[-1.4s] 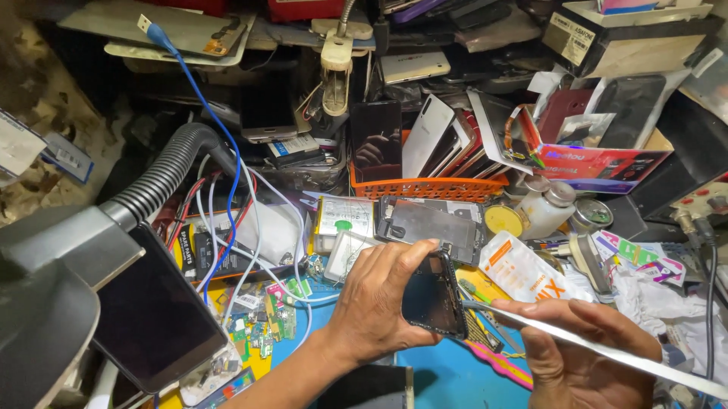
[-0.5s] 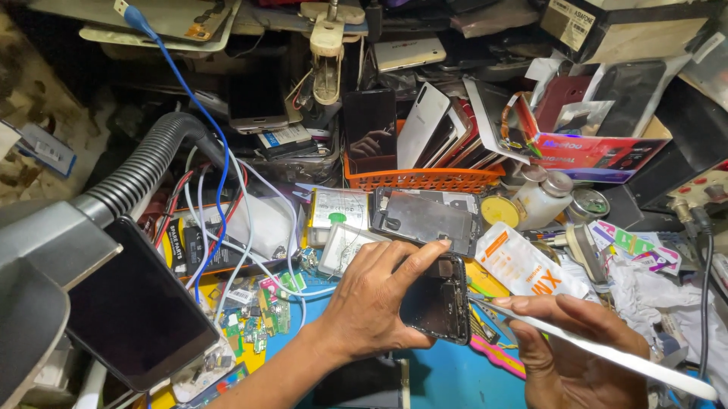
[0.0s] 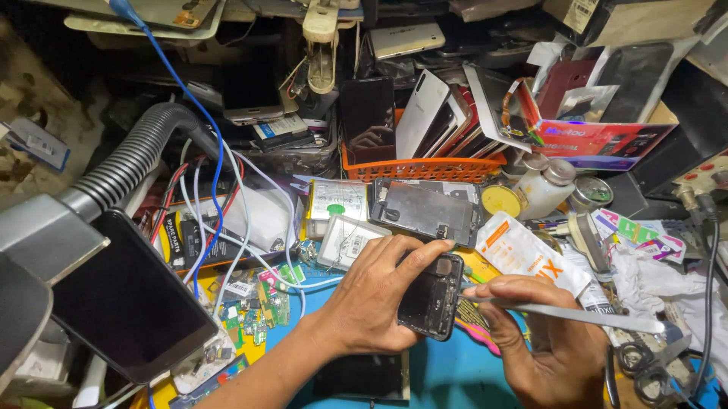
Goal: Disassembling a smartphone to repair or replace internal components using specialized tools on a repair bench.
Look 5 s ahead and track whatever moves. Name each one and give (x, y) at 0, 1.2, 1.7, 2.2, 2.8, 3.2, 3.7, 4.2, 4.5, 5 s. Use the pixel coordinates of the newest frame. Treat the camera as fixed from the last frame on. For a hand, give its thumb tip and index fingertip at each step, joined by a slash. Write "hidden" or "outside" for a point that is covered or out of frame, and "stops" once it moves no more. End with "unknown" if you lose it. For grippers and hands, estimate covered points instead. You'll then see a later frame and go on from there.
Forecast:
opened black smartphone housing: (428, 295) (405, 275) (340, 294) (334, 270) (330, 268) (337, 279) (333, 282) (333, 278) (335, 276) (341, 279)
long metal tweezers: (563, 312) (565, 271) (474, 245) (478, 223) (466, 245) (454, 258) (443, 273) (459, 238) (459, 260) (446, 268)
left hand: (427, 325)/(450, 243) (409, 304)/(431, 233) (338, 332)/(373, 260) (361, 297)/(347, 226) (362, 286)/(336, 220) (365, 305)/(350, 230) (362, 305)/(347, 231) (359, 303)/(349, 231) (363, 301)/(352, 229) (369, 306)/(357, 232)
right hand: (487, 310)/(502, 293) (513, 287)/(526, 268) (432, 271)/(440, 252) (417, 255)/(427, 232) (398, 272)/(408, 247) (387, 279)/(400, 259) (385, 277)/(390, 267) (392, 273)/(409, 249) (380, 277)/(399, 260) (375, 274)/(385, 261)

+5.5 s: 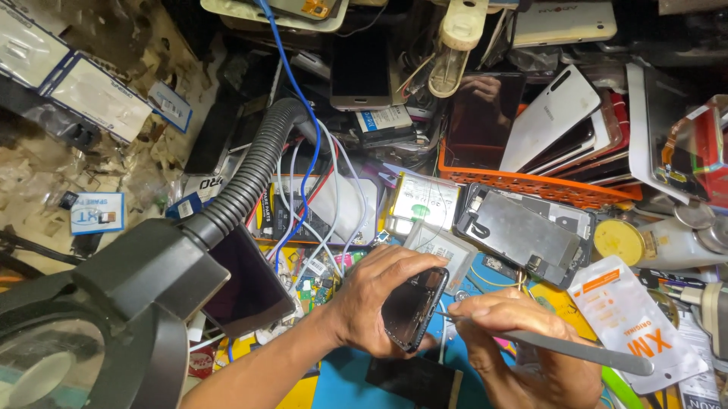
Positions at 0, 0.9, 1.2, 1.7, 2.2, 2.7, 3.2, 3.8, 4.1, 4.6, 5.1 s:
opened black smartphone housing: (413, 307) (411, 308) (413, 310) (415, 315) (400, 289) (393, 281) (379, 294) (396, 295) (404, 299) (449, 336) (403, 305)
long metal tweezers: (548, 343) (548, 346) (534, 354) (520, 334) (573, 332) (566, 328) (562, 318) (525, 267) (466, 294) (483, 338) (491, 344)
left hand: (435, 339)/(442, 264) (432, 339)/(442, 266) (434, 343)/(443, 268) (436, 344)/(445, 270) (418, 321)/(426, 249) (409, 312)/(417, 241) (419, 343)/(391, 240) (433, 346)/(402, 242) (438, 351)/(409, 246) (450, 385)/(469, 290) (426, 353)/(422, 260)
right hand: (458, 320)/(482, 321) (469, 334)/(490, 324) (460, 333)/(476, 326) (464, 340)/(473, 320) (490, 327)/(512, 313) (485, 324)/(507, 308) (484, 312)/(505, 297) (483, 292)/(489, 266) (479, 324)/(474, 296) (506, 357)/(503, 345) outside/(651, 391)

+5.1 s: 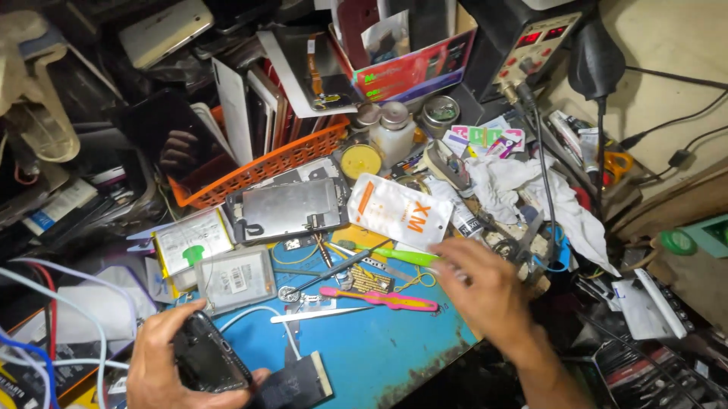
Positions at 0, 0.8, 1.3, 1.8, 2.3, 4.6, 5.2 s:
opened black smartphone housing: (208, 354) (208, 333) (194, 341) (173, 336) (163, 329) (208, 355) (198, 367)
white and orange XM pouch: (399, 211) (400, 210) (413, 211) (410, 187) stops
crumpled white tissue: (535, 201) (535, 201) (535, 201) (560, 131) (490, 176) (481, 207) (481, 207)
left hand: (269, 370)/(195, 304) (258, 350)/(181, 285) (243, 373)/(165, 287) (145, 301)/(192, 310) (150, 324)/(169, 302) (272, 365)/(187, 307) (270, 382)/(180, 346)
right hand: (432, 269)/(430, 252) (429, 234)/(439, 204) (451, 212)/(454, 176) (561, 132)/(564, 125) (492, 189)/(486, 178) unknown

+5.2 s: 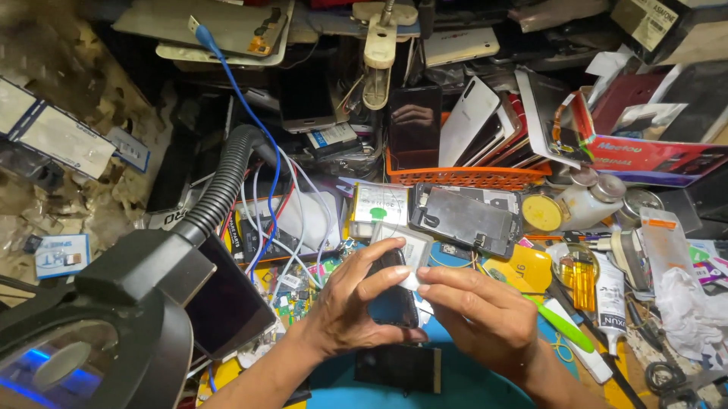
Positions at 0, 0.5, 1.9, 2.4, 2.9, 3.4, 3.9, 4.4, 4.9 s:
long metal tweezers: (450, 316) (449, 316) (498, 281) (485, 273) (490, 272) (495, 294) (507, 293) (506, 297) (498, 275)
small white tissue scrap: (409, 278) (407, 279) (415, 273) (415, 279) (411, 283) (413, 287) (414, 287) (417, 287) (425, 295)
left hand: (425, 342)/(401, 272) (422, 333)/(397, 269) (421, 330)/(406, 267) (428, 336)/(412, 267) (424, 333)/(403, 240) (422, 340)/(409, 245) (422, 340)/(407, 244) (422, 340)/(406, 243) (427, 344)/(415, 249)
right hand: (433, 297)/(423, 294) (480, 310)/(479, 298) (450, 293)/(466, 275) (439, 295)/(452, 270) (436, 289)/(453, 271) (440, 298)/(456, 285) (450, 296)/(470, 283) (445, 298)/(464, 283) (446, 299)/(458, 285)

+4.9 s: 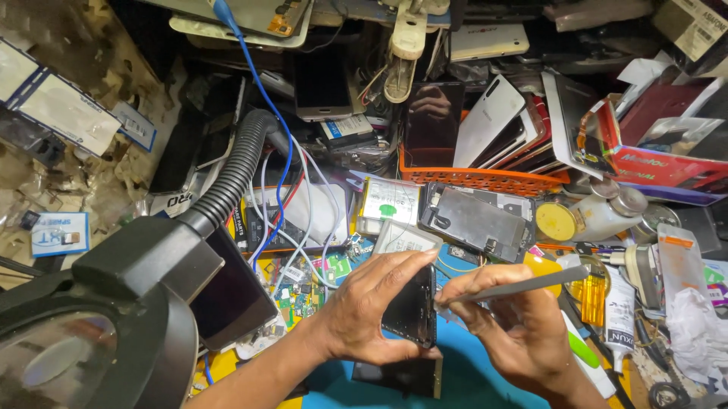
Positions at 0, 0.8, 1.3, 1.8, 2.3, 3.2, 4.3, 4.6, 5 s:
opened black smartphone housing: (411, 306) (408, 300) (408, 303) (411, 300) (413, 307) (409, 312) (417, 318) (419, 314) (466, 242)
long metal tweezers: (514, 287) (505, 312) (505, 309) (513, 302) (516, 297) (548, 292) (547, 307) (536, 292) (536, 292)
small white tissue scrap: (437, 303) (436, 298) (438, 303) (440, 299) (442, 308) (446, 317) hidden hidden hidden
left hand: (437, 355)/(431, 255) (430, 348)/(430, 252) (431, 353)/(432, 254) (433, 350)/(432, 253) (432, 358)/(438, 260) (428, 356)/(435, 264) (431, 361)/(445, 274) (442, 368)/(460, 285) (404, 289)/(393, 281)
right hand: (459, 310)/(473, 296) (454, 319)/(468, 303) (457, 314)/(467, 308) (458, 311)/(473, 305) (465, 319)/(492, 290) (477, 319)/(492, 305) (571, 306)/(573, 303) (459, 338)/(456, 305) (514, 286)/(515, 269)

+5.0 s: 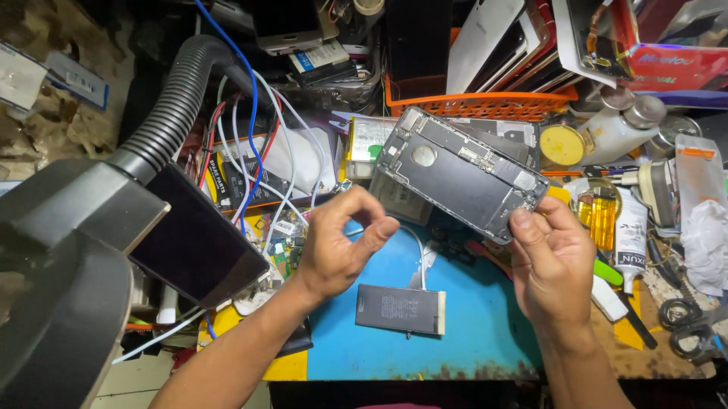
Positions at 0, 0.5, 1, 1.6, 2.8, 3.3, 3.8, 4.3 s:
opened black smartphone housing: (461, 175) (364, 179) (373, 179) (388, 199) (392, 211) (397, 218) (397, 223) (341, 167)
flat black phone battery: (400, 310) (395, 313) (434, 252) (410, 213) (388, 218) (392, 224) (392, 229) (332, 178)
left hand: (392, 228)/(383, 222) (367, 194)/(343, 229) (346, 190)/(334, 226) (374, 211)/(366, 238) (391, 222)/(405, 223) (395, 227)/(413, 214) (402, 236)/(417, 221) (346, 184)/(341, 217)
right hand: (515, 216)/(516, 198) (419, 351)/(417, 288) (453, 297)/(478, 256) (462, 226)/(443, 240) (442, 221)/(443, 190) (431, 222)/(430, 205) (430, 225)/(430, 214) (455, 204)/(452, 179)

